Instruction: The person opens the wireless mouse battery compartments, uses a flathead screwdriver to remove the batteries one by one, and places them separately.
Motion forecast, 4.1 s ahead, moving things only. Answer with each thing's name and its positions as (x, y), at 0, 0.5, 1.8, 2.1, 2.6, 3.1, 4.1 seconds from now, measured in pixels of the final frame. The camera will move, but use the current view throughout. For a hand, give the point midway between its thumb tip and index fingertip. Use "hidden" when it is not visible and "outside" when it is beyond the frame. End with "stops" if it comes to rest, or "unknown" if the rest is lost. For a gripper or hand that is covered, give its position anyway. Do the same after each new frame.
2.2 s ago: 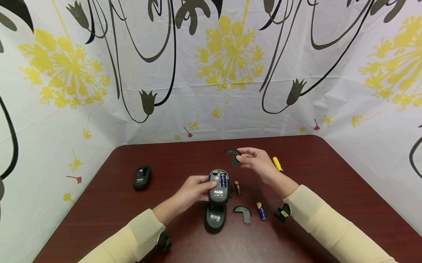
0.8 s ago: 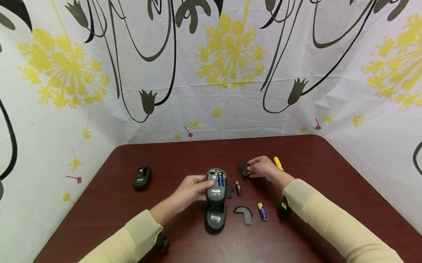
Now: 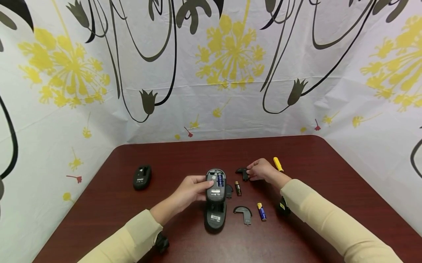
right hand: (251, 171) (251, 172) (252, 172) (253, 167) (265, 155) (280, 150) (284, 159)

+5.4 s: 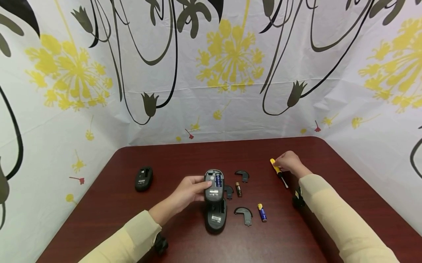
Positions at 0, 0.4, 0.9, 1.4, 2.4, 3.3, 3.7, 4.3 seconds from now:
yellow-handled flathead screwdriver: (278, 171) (278, 170) (274, 162) (265, 159) (241, 159) (228, 155) (225, 158) (219, 168)
right hand: (278, 164) (279, 161) (276, 152) (269, 147) (248, 144) (238, 145) (233, 151) (223, 162)

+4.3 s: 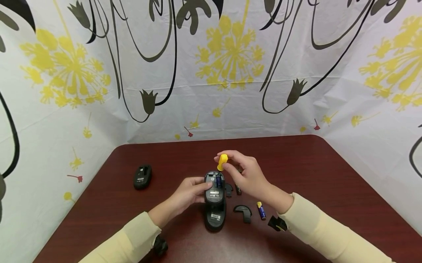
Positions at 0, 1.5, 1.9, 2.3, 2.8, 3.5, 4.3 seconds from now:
black wireless mouse: (214, 188) (215, 195) stops
yellow-handled flathead screwdriver: (221, 167) (227, 160) (229, 160) (229, 161) (228, 163) (227, 165) (227, 167)
blue AA battery: (219, 181) (220, 189) stops
right hand: (223, 161) (232, 145) (235, 146) (234, 150) (234, 152) (232, 156) (231, 158)

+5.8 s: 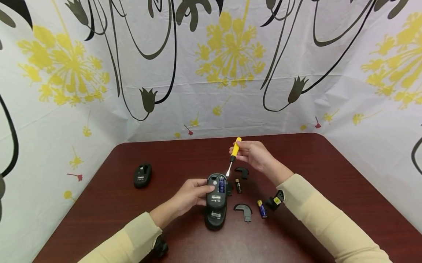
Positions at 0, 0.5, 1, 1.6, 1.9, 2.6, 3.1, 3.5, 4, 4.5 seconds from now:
yellow-handled flathead screwdriver: (234, 155) (246, 152) (259, 155) (271, 165) (275, 167) (279, 170) stops
right hand: (239, 143) (250, 139) (263, 141) (272, 152) (275, 156) (279, 161) stops

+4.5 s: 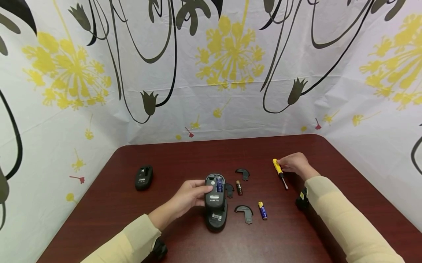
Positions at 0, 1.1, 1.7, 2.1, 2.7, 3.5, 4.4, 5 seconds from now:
blue AA battery: (220, 186) (219, 185) (220, 187) (221, 188) (221, 189) (223, 191) (234, 166) (246, 165)
right hand: (282, 162) (261, 159) (239, 166) (230, 174) (224, 182) (225, 184) (236, 158) (248, 158)

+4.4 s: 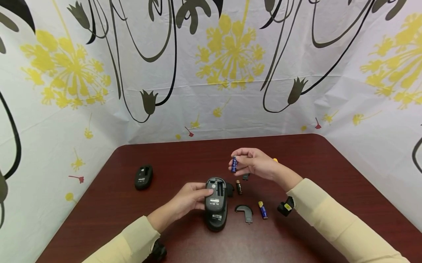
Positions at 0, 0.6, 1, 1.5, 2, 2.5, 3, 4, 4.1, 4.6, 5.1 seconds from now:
black wireless mouse: (215, 195) (214, 194) (213, 193) (211, 192) (208, 190) (199, 178) (189, 169) (184, 172) (184, 172) (184, 172) hidden
blue AA battery: (234, 165) (247, 165) (252, 169) (253, 176) (254, 182) (254, 184) (254, 185) (254, 186) (254, 186) (253, 186) hidden
left hand: (219, 190) (217, 190) (216, 189) (213, 189) (211, 186) (200, 174) (190, 165) (184, 167) stops
right hand: (237, 158) (248, 158) (254, 164) (257, 171) (257, 178) (257, 183) stops

